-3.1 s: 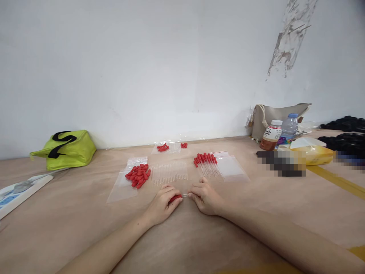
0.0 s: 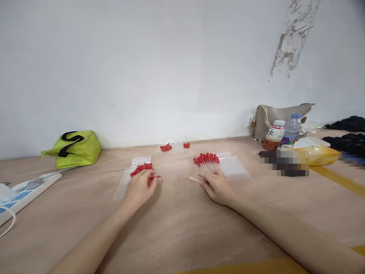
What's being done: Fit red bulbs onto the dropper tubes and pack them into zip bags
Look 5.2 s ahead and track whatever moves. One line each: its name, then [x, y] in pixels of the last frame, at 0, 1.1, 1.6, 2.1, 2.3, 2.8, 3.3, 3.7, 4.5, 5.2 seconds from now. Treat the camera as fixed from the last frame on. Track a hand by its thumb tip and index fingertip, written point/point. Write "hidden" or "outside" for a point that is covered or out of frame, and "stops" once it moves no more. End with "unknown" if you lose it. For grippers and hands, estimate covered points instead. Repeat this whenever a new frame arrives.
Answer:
red rubber bulb: [156, 177] [179, 187] [181, 193] [180, 194] [180, 192] [197, 154] [198, 158] hidden hidden hidden
clear glass dropper tube: [197, 180] [190, 187] [191, 191] [189, 193] [188, 192] [201, 163] hidden hidden hidden hidden
red rubber bulb: hidden [149, 184] [149, 184] [149, 184] [149, 184] [149, 184] [149, 184] [156, 184] [169, 184] [178, 187]
clear glass dropper tube: hidden hidden hidden hidden hidden hidden hidden hidden [187, 172] [190, 185]
left hand: [156, 178]/[157, 176] [182, 188]/[184, 190] [184, 194]/[186, 196] [185, 196]/[185, 197] [183, 194]/[185, 196] [179, 194]/[176, 198] [179, 194]/[175, 200] [162, 184]/[157, 188] [166, 185]/[167, 186] [180, 191]/[181, 188]
right hand: [204, 182]/[198, 177] [197, 188]/[194, 190] [197, 190]/[194, 193] [193, 192]/[192, 195] [192, 193]/[192, 196] [201, 160]/[202, 166] [199, 161]/[203, 166] [192, 166]/[193, 168] [187, 169]/[187, 167] [197, 189]/[193, 188]

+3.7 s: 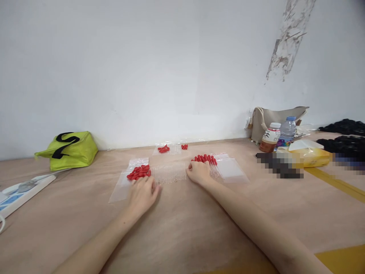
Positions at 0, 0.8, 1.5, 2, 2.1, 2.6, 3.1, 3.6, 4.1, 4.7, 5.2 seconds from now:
red rubber bulb: [153, 186] [167, 186] [175, 189] [176, 190] [176, 190] [178, 200] [177, 202] [186, 169] [195, 160] hidden hidden
clear glass dropper tube: hidden [185, 173] [188, 187] [187, 191] [186, 192] [188, 197] [187, 198] [195, 176] hidden hidden hidden
clear glass dropper tube: hidden hidden hidden hidden hidden hidden hidden hidden hidden [184, 173] [186, 165]
left hand: [160, 186]/[154, 190] [164, 187]/[165, 188] [178, 193]/[179, 191] [180, 192]/[182, 193] [179, 192]/[182, 194] [182, 200]/[183, 204] [183, 202]/[183, 204] [175, 195]/[177, 186] [176, 197]/[178, 195] [176, 197]/[178, 196] [153, 179]/[153, 179]
right hand: [190, 168]/[191, 169] [185, 171]/[185, 168] [195, 191]/[191, 190] [193, 195]/[190, 195] [192, 196]/[190, 196] [194, 196]/[191, 198] [190, 198]/[190, 201] [198, 178]/[198, 181] [195, 165]/[197, 164] [187, 169]/[189, 170] [189, 169]/[191, 171]

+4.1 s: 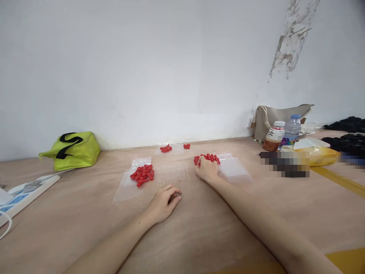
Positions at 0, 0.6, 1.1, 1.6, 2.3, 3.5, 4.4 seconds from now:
red rubber bulb: hidden hidden hidden [146, 179] [176, 193] [181, 197] [180, 194]
clear glass dropper tube: hidden [187, 172] [189, 164] [198, 174] [193, 183] [189, 196] [188, 195]
left hand: [180, 197]/[182, 195] [180, 197]/[182, 195] [156, 179]/[156, 178] [151, 179]/[149, 175] [179, 193]/[178, 190] [184, 198]/[184, 201] [182, 194]/[184, 193]
right hand: [198, 165]/[200, 163] [190, 168]/[192, 170] [192, 169]/[194, 170] [205, 179]/[207, 181] [202, 185]/[197, 185] [199, 193]/[195, 196] [194, 195]/[196, 197]

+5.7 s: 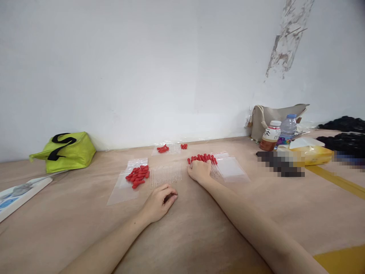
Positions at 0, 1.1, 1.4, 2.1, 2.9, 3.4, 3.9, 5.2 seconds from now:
red rubber bulb: hidden [139, 181] [148, 178] [181, 191] [181, 204] [182, 198] [191, 156] hidden
clear glass dropper tube: hidden [190, 173] [197, 174] [190, 191] [192, 201] [189, 198] [195, 164] hidden
left hand: [176, 196]/[178, 197] [142, 182]/[140, 181] [150, 180]/[150, 181] [183, 195]/[185, 197] [187, 204]/[188, 208] [182, 200]/[186, 198] [179, 199]/[181, 197] [141, 174]/[138, 175]
right hand: [190, 165]/[193, 169] [192, 172]/[194, 173] [204, 181]/[199, 177] [199, 194]/[198, 195] [197, 199]/[198, 202] [195, 200]/[196, 201] [196, 163]/[198, 170] [179, 171]/[182, 169]

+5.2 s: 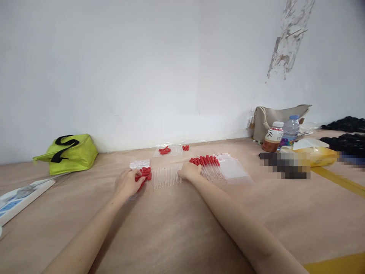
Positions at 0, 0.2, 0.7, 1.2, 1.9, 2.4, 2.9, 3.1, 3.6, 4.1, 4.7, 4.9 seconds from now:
red rubber bulb: [139, 177] [140, 176] [175, 192] [177, 191] [179, 193] [179, 199] [180, 201] [180, 199] [188, 160] [190, 163] hidden hidden
clear glass dropper tube: [180, 177] [181, 176] [196, 181] [192, 189] [190, 194] [189, 197] [190, 199] [188, 199] [192, 168] hidden hidden hidden
left hand: [143, 176]/[140, 176] [143, 177]/[141, 178] [171, 189]/[170, 191] [179, 193]/[181, 194] [181, 195]/[182, 196] [184, 200]/[185, 202] [185, 201]/[185, 203] [182, 199]/[184, 199] [178, 198]/[180, 197] [178, 199]/[180, 198] [158, 182]/[157, 184] [150, 176]/[148, 178]
right hand: [181, 172]/[184, 171] [181, 171]/[184, 171] [203, 186]/[197, 183] [200, 192]/[197, 193] [197, 196]/[194, 196] [197, 196]/[192, 198] [194, 198]/[194, 202] [193, 200]/[195, 202] [194, 167]/[196, 171] [190, 168]/[193, 170] [181, 174]/[183, 174] [181, 174]/[183, 176]

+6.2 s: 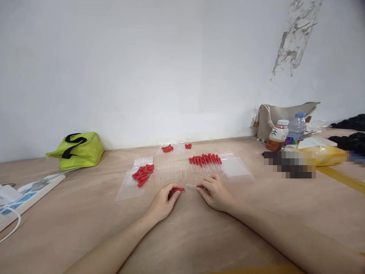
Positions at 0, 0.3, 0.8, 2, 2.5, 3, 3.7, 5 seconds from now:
red rubber bulb: [179, 189] [180, 187] [181, 187] [182, 196] [190, 156] [191, 159] hidden hidden
clear glass dropper tube: [192, 186] [191, 187] [190, 189] [189, 195] [193, 165] hidden hidden hidden
clear glass dropper tube: hidden hidden hidden [187, 172] [187, 172] [187, 172] [186, 173] [199, 178]
left hand: [180, 191]/[183, 191] [181, 190]/[184, 190] [183, 191]/[186, 192] [184, 198]/[186, 197] [180, 194]/[182, 194] [180, 195]/[182, 194] [180, 195]/[182, 194] [168, 184]/[169, 188]
right hand: [200, 188]/[197, 190] [199, 191]/[197, 192] [197, 192]/[195, 194] [195, 197]/[196, 199] [195, 163]/[197, 169] [194, 164]/[196, 168] [187, 169]/[189, 168] [205, 182]/[207, 183]

